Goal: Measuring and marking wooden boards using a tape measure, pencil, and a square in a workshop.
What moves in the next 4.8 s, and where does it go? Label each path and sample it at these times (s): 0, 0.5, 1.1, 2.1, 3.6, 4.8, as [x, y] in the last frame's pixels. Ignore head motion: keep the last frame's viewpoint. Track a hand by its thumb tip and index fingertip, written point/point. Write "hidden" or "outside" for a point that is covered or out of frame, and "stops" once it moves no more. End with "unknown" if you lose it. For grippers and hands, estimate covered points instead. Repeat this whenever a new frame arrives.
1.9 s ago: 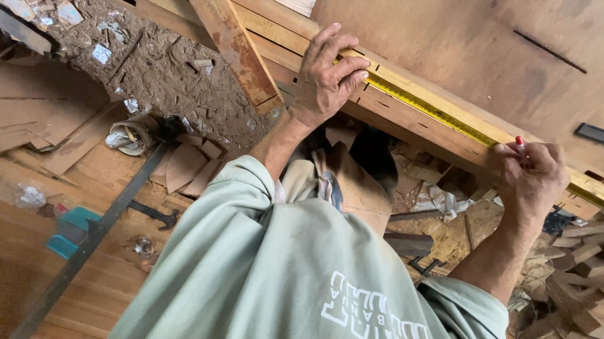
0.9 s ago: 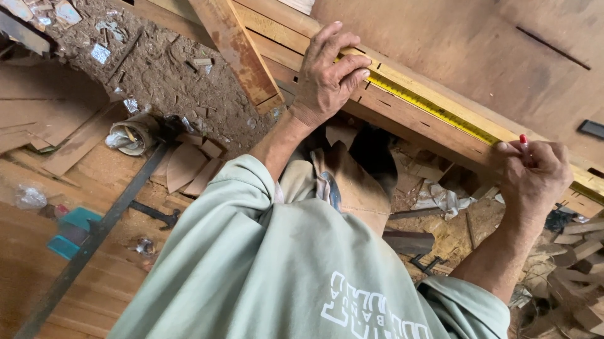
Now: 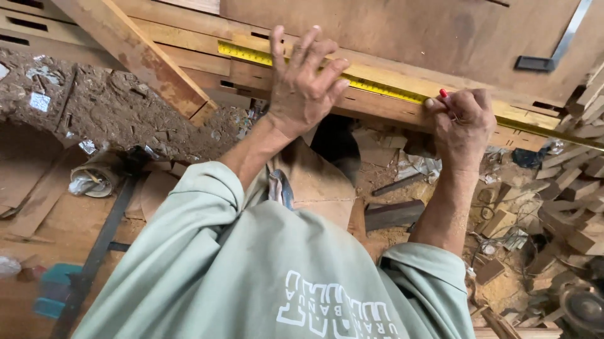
yellow tape measure blade: [415, 98] [415, 95] [415, 94] [414, 90] [412, 89] [414, 82]
pen with red cap: [447, 103] [449, 98] [453, 99] [433, 132] [425, 128] [426, 128]
left hand: [349, 72]/[342, 63] [395, 82]/[395, 81] [400, 81]/[393, 82] [400, 78]/[396, 78] [400, 79]/[396, 77] [405, 74]/[397, 73]
right hand: [436, 98]/[443, 107] [438, 95]/[446, 105] [438, 97]/[450, 99] [414, 110]/[419, 111] [410, 103]/[412, 106] [412, 103]/[414, 105]

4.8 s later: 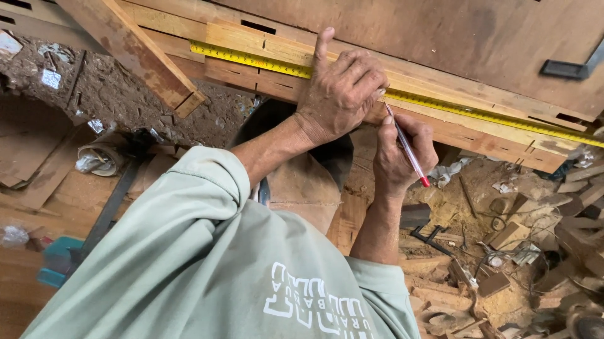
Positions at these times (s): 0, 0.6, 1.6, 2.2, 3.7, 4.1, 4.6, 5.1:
yellow tape measure blade: [396, 94] [398, 97] [398, 99] [397, 97] [394, 48] [411, 45] [398, 45] [398, 45]
pen with red cap: [407, 146] [406, 146] [407, 145] [406, 146] [438, 182] [444, 196] [419, 180] [456, 182]
left hand: [386, 85]/[380, 83] [386, 85]/[380, 83] [390, 87]/[380, 82] [380, 78]/[379, 81] [381, 30]/[370, 41] outside [99, 19]/[89, 7] [275, 88]/[248, 31]
right hand: [394, 118]/[396, 120] [393, 119]/[395, 120] [394, 120]/[395, 121] [393, 120]/[394, 121] [439, 161]/[413, 158] [449, 178]/[435, 168] [412, 176]/[411, 191] [433, 177]/[429, 178]

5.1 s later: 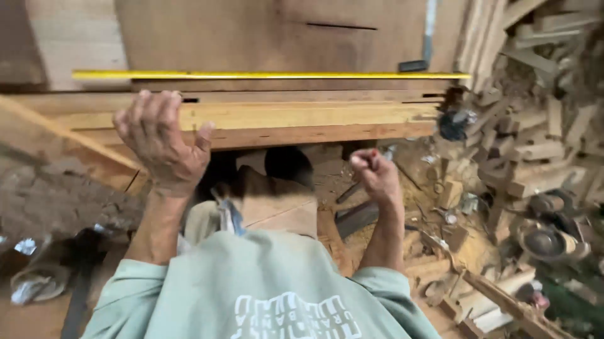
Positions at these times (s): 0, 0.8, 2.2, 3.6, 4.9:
pen with red cap: [372, 156] [443, 56] hidden [313, 141] [342, 138]
metal try square: [428, 38] [439, 42] hidden [294, 102] [293, 95]
pale yellow wooden board: [264, 115] [330, 110] [306, 112] stops
left hand: [210, 129]/[176, 97] [331, 141]/[303, 97] [294, 145]/[288, 100] [282, 157]/[299, 121] [280, 157]/[294, 121]
right hand: [355, 158]/[353, 161] [428, 57]/[441, 68] unknown

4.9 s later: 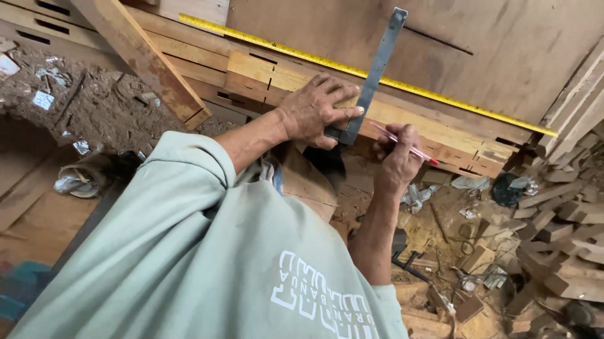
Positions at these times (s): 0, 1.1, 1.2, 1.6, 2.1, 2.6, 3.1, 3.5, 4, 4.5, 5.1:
pen with red cap: [404, 144] [390, 141] [391, 140] [386, 152] [386, 153] [399, 151] [388, 139] [387, 143] [382, 152] [382, 159] [397, 143]
right hand: [410, 126]/[388, 127] [382, 128]/[382, 125] [382, 127]/[384, 123] [377, 137]/[377, 134] [380, 143]/[375, 139] [390, 138]/[387, 133] [383, 123]/[384, 120] [382, 125]/[382, 123] [376, 137]/[376, 135] [378, 149]/[373, 145] [392, 131]/[390, 125]

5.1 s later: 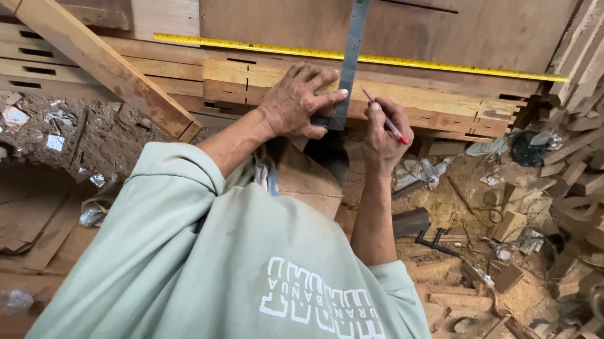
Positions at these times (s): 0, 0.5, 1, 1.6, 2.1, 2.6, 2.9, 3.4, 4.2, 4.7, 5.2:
pen with red cap: [385, 118] [376, 110] [375, 116] [371, 135] [370, 142] [375, 106] [369, 120] [386, 171] [346, 214] [330, 231] [371, 214]
metal try square: [348, 71] [349, 70] [348, 71] [348, 71] [349, 69] [350, 64] [349, 60] [347, 68] outside [283, 9] [299, 9]
pale yellow wooden board: [361, 89] [361, 89] [361, 89] [361, 89] [361, 89] [361, 89] [361, 89] [361, 89] [361, 89] [361, 89] [377, 75]
left hand: [322, 133]/[344, 92] [322, 132]/[344, 92] [321, 132]/[344, 92] [320, 132]/[344, 92] [322, 133]/[344, 92] [321, 130]/[346, 93] [321, 129]/[343, 92] [319, 128]/[338, 99] [275, 14]/outside [247, 41]/[264, 21] [360, 60]/[354, 39]
right hand: [378, 106]/[375, 100] [368, 99]/[365, 95] [367, 106]/[362, 103] [364, 124]/[358, 121] [361, 130]/[358, 129] [365, 91]/[367, 88] [359, 106]/[358, 105] [378, 164]/[367, 175] [335, 191]/[333, 195] [326, 224]/[319, 227] [361, 212]/[354, 215]

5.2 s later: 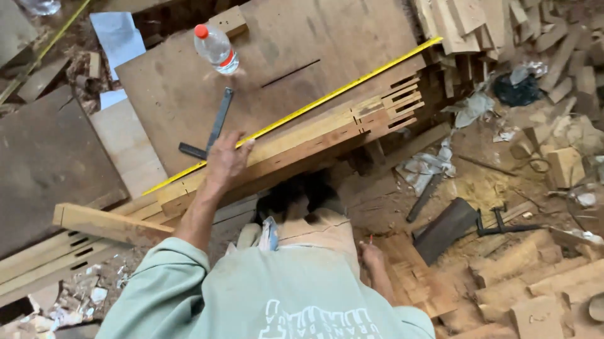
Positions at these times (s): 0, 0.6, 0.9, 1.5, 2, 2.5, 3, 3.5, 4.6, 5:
pen with red cap: [370, 241] [396, 219] [433, 198] [325, 110] [302, 132] [290, 146] [400, 97] [383, 106] stops
pale yellow wooden board: [278, 144] [272, 139] [275, 124] [252, 109] [273, 138] [251, 165] [268, 159] stops
left hand: [254, 145]/[246, 135] [301, 139]/[272, 132] [297, 124]/[262, 120] [224, 112]/[216, 106] [216, 179]/[211, 185] [174, 195]/[163, 201] [168, 197]/[168, 202] [167, 201]/[165, 203] stops
right hand: [358, 244]/[359, 250] [388, 223]/[387, 228] [420, 196]/[416, 201] [293, 107]/[296, 92] [312, 143]/[301, 126] [290, 161]/[287, 144] [392, 99]/[401, 113] [377, 108]/[381, 120] stops

